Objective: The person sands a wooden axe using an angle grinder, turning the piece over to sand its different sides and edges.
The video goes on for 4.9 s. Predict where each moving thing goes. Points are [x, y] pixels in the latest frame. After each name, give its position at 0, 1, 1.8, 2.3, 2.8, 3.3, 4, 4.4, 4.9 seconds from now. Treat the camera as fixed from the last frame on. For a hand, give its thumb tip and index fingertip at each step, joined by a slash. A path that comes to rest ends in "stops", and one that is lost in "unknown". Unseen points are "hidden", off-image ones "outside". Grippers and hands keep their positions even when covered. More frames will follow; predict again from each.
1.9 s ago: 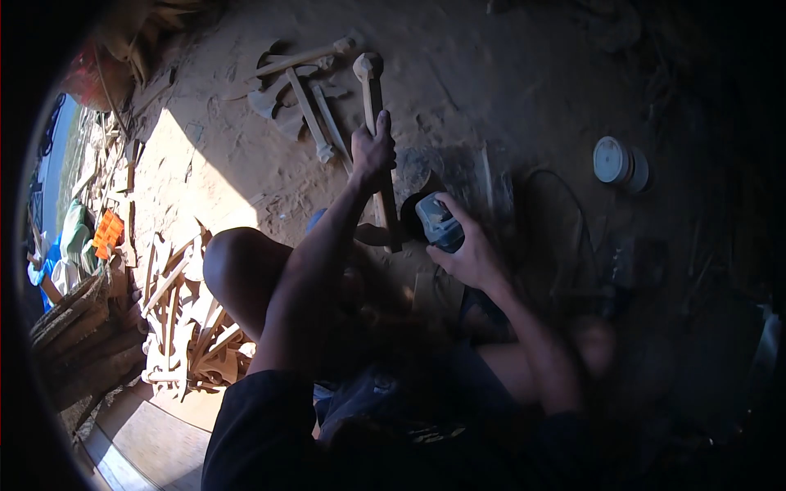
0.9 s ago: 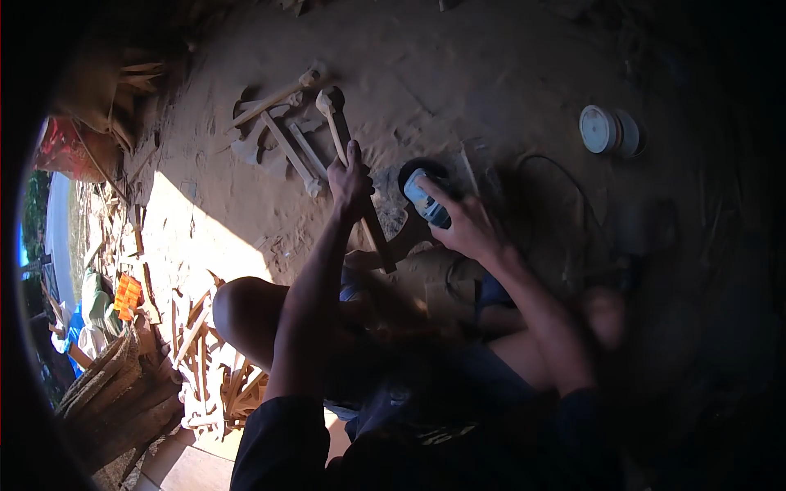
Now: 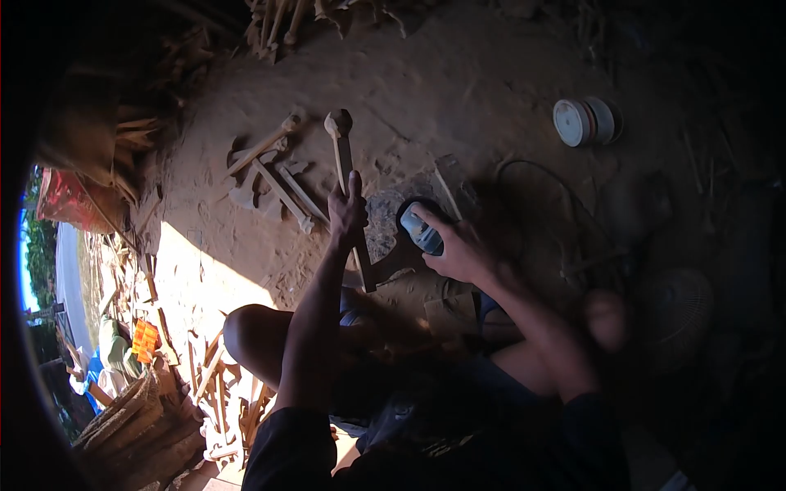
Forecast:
wooden axe: [359, 239] [366, 240] [379, 251] stops
angle grinder: [434, 243] [475, 231] [477, 279] [482, 279] [483, 284] [449, 294] [455, 285] [455, 280] [451, 285]
left hand: [355, 171]/[357, 189] [365, 210]/[369, 211] [355, 216]/[359, 222] stops
right hand: [428, 255]/[415, 204] [456, 239]/[467, 184] [456, 278]/[475, 239] [461, 277]/[488, 238] [463, 280]/[488, 246] [426, 298]/[447, 254] [432, 287]/[453, 244] [433, 278]/[455, 237] [430, 288]/[449, 244]

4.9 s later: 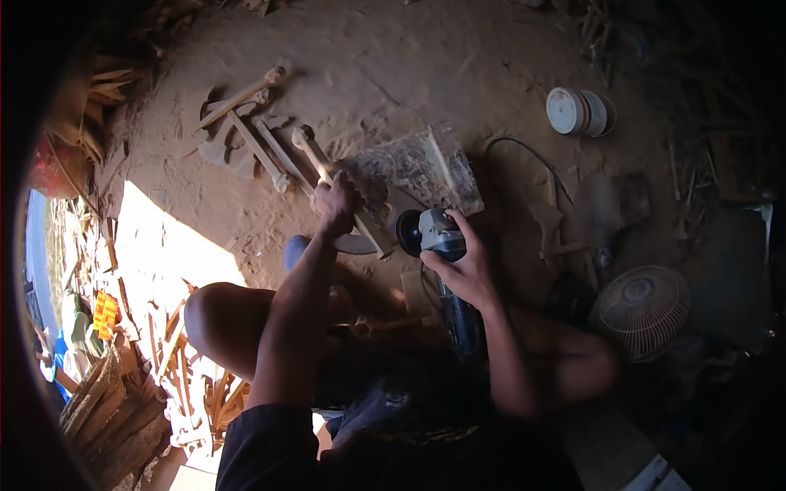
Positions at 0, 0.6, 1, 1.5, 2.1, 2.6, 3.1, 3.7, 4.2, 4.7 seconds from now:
wooden axe: [362, 218] [364, 217] [344, 194] [270, 157] [198, 298] [175, 354] [177, 314] stops
angle grinder: [448, 254] [470, 255] [518, 254] [452, 202] [419, 196] [420, 192] [413, 197] stops
left hand: [343, 169]/[341, 177] [342, 170]/[342, 178] [355, 155]/[352, 167] [136, 156]/[158, 171] [140, 395]/[147, 397] [162, 418]/[157, 408] [118, 414]/[117, 403] [341, 446]/[336, 437] stops
right hand: [426, 255]/[448, 211] [450, 253]/[484, 213] [516, 244]/[528, 220] [472, 190]/[418, 194] [401, 237]/[429, 209] [407, 225]/[429, 200] [521, 376]/[506, 337] [475, 397]/[475, 394] [466, 383]/[466, 378] [478, 401]/[480, 395]

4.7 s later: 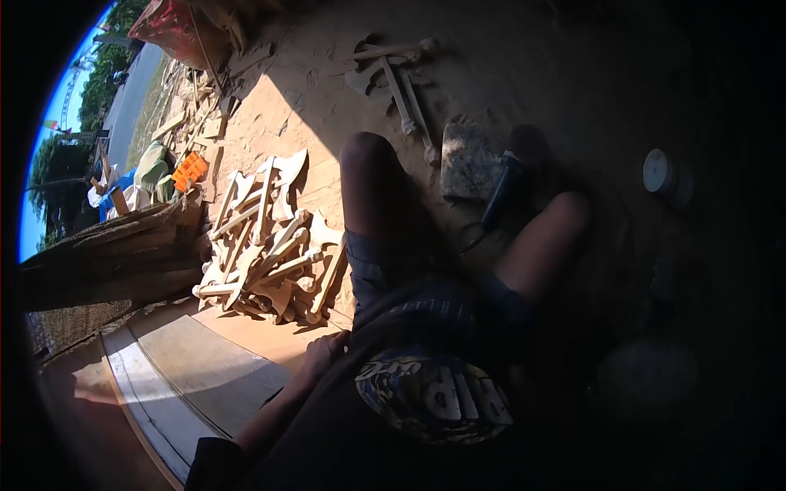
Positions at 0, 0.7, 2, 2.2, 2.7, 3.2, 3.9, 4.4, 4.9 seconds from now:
wooden axe: [394, 88] [394, 88] [394, 88] [394, 88] [389, 101] [405, 37] [442, 84] [447, 150] [448, 157]
angle grinder: [506, 180] [506, 180] [506, 180] [506, 180] [506, 180] [506, 180] [505, 188] [549, 202] [517, 187]
left hand: [350, 349]/[351, 339] [363, 334]/[358, 319] [432, 127]/[421, 123] [422, 124]/[420, 122] [411, 112]/[409, 114] [384, 17]/[394, 29] [443, 92]/[452, 80] [448, 153]/[456, 148] [459, 168]/[461, 162]
right hand: [483, 363]/[486, 361] [467, 392]/[474, 391] [396, 140]/[409, 113] [393, 143]/[406, 112] [394, 148]/[402, 139] [423, 171]/[452, 128] [491, 188]/[486, 194] [555, 186]/[557, 180] [496, 190]/[539, 169]

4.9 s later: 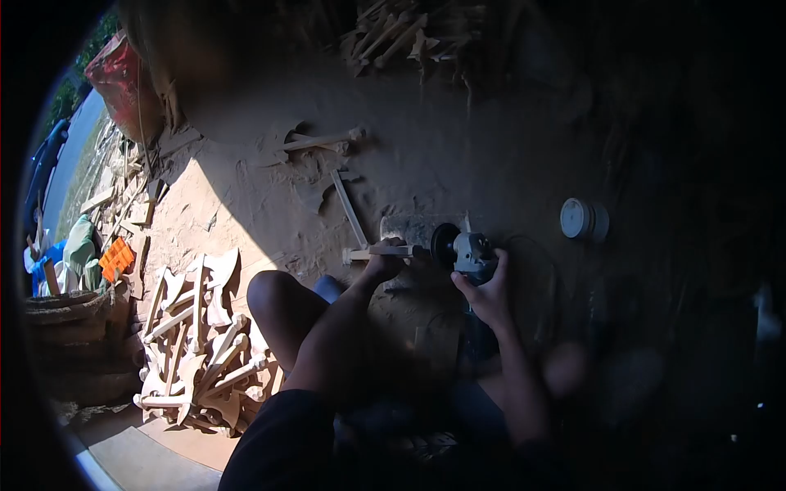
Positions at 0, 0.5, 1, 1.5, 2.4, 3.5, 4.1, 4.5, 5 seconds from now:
wooden axe: [388, 250] [388, 248] [390, 245] [389, 248] [376, 253] [386, 268] stops
angle grinder: [475, 270] [464, 275] [462, 271] [456, 272] [490, 272] [480, 279] stops
left hand: [403, 259]/[404, 254] [403, 255]/[404, 252] [404, 252]/[405, 248] [406, 253]/[405, 252] [400, 256]/[405, 246] [411, 270]/[410, 252] [411, 270]/[412, 257] [414, 265]/[415, 251] [413, 275]/[416, 259]
right hand: [454, 276]/[487, 250] [442, 279]/[477, 249] [441, 273]/[474, 245] [437, 275]/[470, 243] [475, 274]/[500, 236] [471, 282]/[493, 242] stops

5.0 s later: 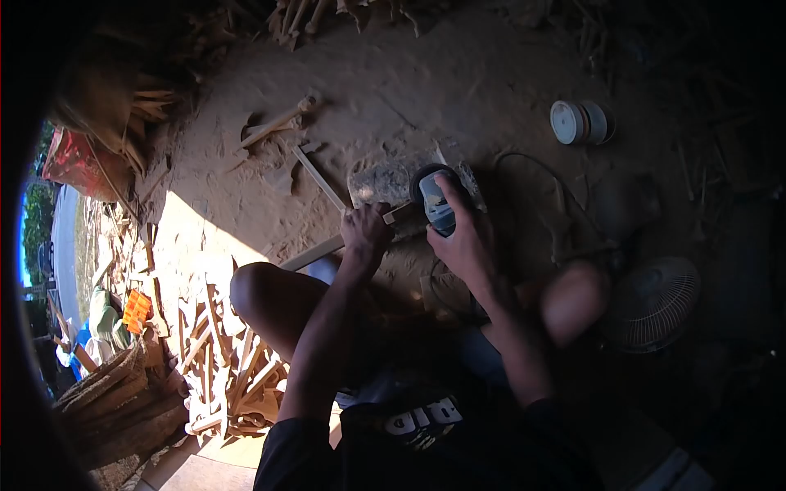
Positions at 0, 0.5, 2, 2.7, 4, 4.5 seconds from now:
wooden axe: [355, 231] [355, 230] [390, 230] [393, 234] [287, 189] [317, 183]
angle grinder: [442, 220] [442, 218] [440, 221] [421, 221] [520, 206] [476, 223]
left hand: [385, 228]/[385, 210] [385, 226]/[382, 206] [408, 249]/[402, 238] [412, 249]/[403, 232] [273, 183]/[281, 171] [321, 164]/[312, 161]
right hand: [431, 225]/[440, 173] [431, 227]/[439, 176] [422, 232]/[438, 176] [406, 230]/[420, 175] [498, 210]/[534, 160] [455, 231]/[476, 175]

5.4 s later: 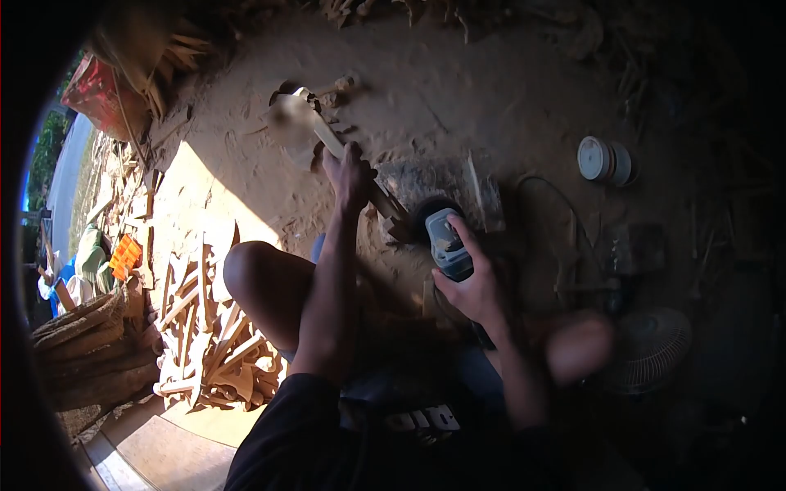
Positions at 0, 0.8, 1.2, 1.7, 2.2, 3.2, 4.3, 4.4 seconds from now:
wooden axe: [364, 182] [367, 183] [372, 182] [374, 185] [396, 169] [385, 149] [395, 154] [395, 154]
angle grinder: [456, 260] [453, 254] [464, 266] [468, 268] [517, 255] [478, 226] [484, 222] [482, 215]
left hand: [355, 142]/[348, 146] [359, 143]/[353, 145] [363, 140]/[355, 143] [358, 141]/[351, 142] [390, 153]/[404, 157] [381, 162]/[382, 138] stops
right hand: [440, 273]/[453, 218] [434, 264]/[449, 207] [449, 276]/[466, 220] [450, 279]/[467, 225] [495, 260]/[526, 212] [463, 216]/[489, 174] [469, 211]/[492, 180] [463, 206]/[485, 167]

